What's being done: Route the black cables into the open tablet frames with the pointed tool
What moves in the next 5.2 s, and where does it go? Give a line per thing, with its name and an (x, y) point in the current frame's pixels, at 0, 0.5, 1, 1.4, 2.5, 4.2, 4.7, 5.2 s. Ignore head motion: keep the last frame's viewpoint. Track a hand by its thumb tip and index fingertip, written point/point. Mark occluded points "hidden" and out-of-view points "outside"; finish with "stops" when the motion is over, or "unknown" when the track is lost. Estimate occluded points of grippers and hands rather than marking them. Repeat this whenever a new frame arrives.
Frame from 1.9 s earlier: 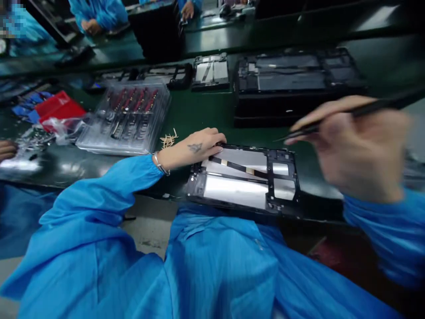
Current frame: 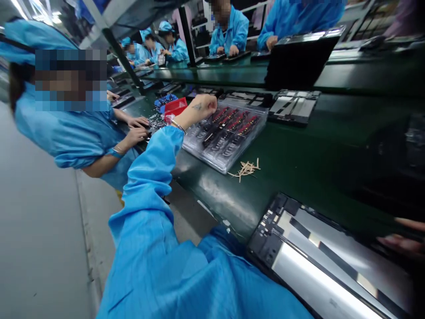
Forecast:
black pointed tweezers: hidden hidden (409, 232) outside outside (423, 237) outside outside
black flex cable: hidden hidden (274, 93) (408, 184) (406, 194) (356, 196) (405, 198) outside
left hand: (212, 108)/(214, 111) (223, 128)/(226, 127) (274, 98)/(276, 94) (389, 198)/(360, 187) (377, 191)/(362, 194) (344, 256)/(289, 222) (422, 213)/(372, 218) outside

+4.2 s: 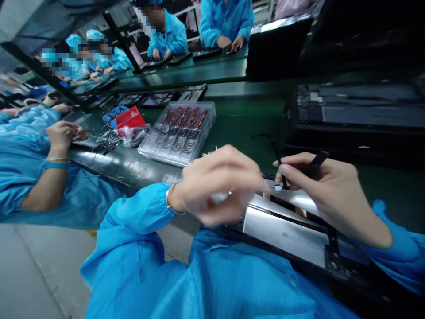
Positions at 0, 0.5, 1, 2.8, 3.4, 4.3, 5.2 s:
black pointed tweezers: (311, 167) (349, 144) (359, 145) (347, 173) (341, 161) (351, 195) (344, 195)
black flex cable: (276, 153) (294, 144) (308, 145) (275, 188) (299, 171) (302, 186) (305, 186)
left hand: (253, 195)/(234, 189) (302, 151)/(284, 165) (311, 146)/(305, 135) (232, 216)/(232, 203) (297, 157)/(278, 164) (276, 185)/(272, 185) (273, 190)/(277, 192)
right hand: (278, 166)/(276, 168) (306, 147)/(298, 145) (308, 144)/(305, 155) (300, 168)/(300, 176) (305, 155)/(294, 163) (320, 193)/(324, 200) (320, 193)/(323, 200)

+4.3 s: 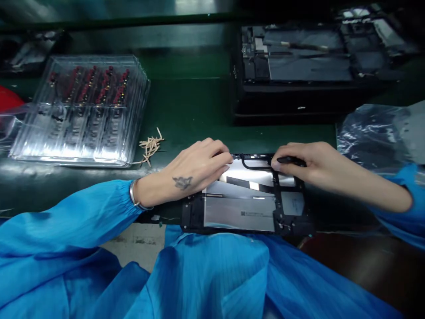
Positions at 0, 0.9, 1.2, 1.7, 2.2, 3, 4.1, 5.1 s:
black pointed tweezers: (291, 160) (285, 159) (289, 158) (285, 160) (283, 161) hidden outside (382, 207)
open tablet frame: (244, 195) (244, 195) (244, 195) (244, 195) (244, 195) (242, 192) hidden (304, 182)
left hand: (229, 168)/(226, 166) (227, 171)/(232, 170) (227, 171)/(232, 170) (229, 167)/(245, 161) (230, 167)/(244, 162) (248, 148)/(251, 150) (288, 114)/(271, 120) (253, 138)/(236, 159)

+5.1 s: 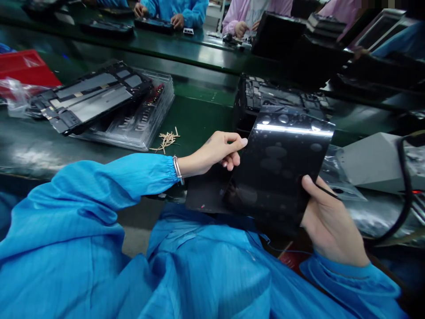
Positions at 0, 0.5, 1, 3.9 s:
black pointed tweezers: (327, 191) (308, 201) (288, 211) (241, 170)
open tablet frame: (282, 168) (309, 125) (250, 187) (223, 19)
left hand: (251, 140)/(239, 152) (267, 145)/(256, 134) (211, 144)/(217, 140) (228, 2)/outside

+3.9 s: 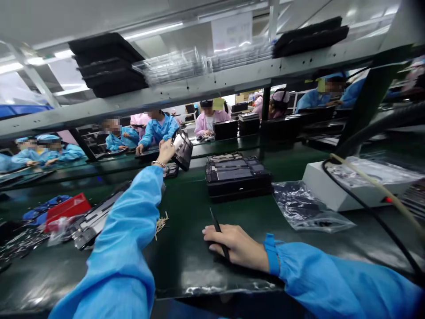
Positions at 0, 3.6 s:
black pointed tweezers: (219, 233) (372, 232)
open tablet frame: (236, 167) (218, 262)
left hand: (181, 144)/(178, 140) (213, 222)/(213, 226)
right hand: (210, 249)/(204, 244) (347, 224)/(344, 216)

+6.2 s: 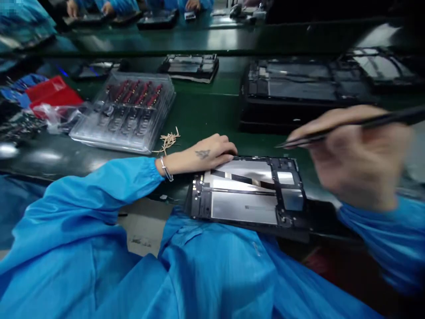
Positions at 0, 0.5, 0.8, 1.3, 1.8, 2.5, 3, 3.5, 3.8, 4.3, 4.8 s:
black pointed tweezers: (349, 128) (283, 141) (280, 143) (277, 143) (277, 143) (278, 144) (277, 143) (275, 145) (276, 144) (276, 147) (275, 147)
left hand: (233, 156)/(235, 155) (234, 158)/(239, 163) stops
right hand: (325, 128)/(305, 129) (263, 147)/(258, 150) (261, 148)/(256, 153) (258, 148)/(255, 152) (257, 148)/(254, 151) (257, 149)/(255, 153) (257, 146)/(256, 151) (256, 148)/(254, 153) stops

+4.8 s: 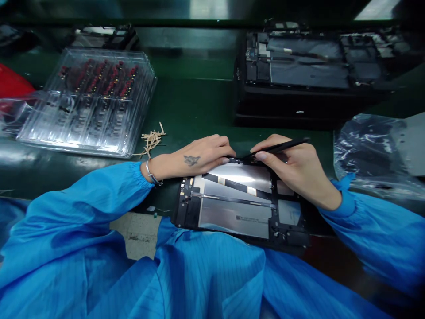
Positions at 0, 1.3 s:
open tablet frame: (240, 198) (237, 189)
left hand: (230, 162)/(233, 159) (92, 72)/(106, 77)

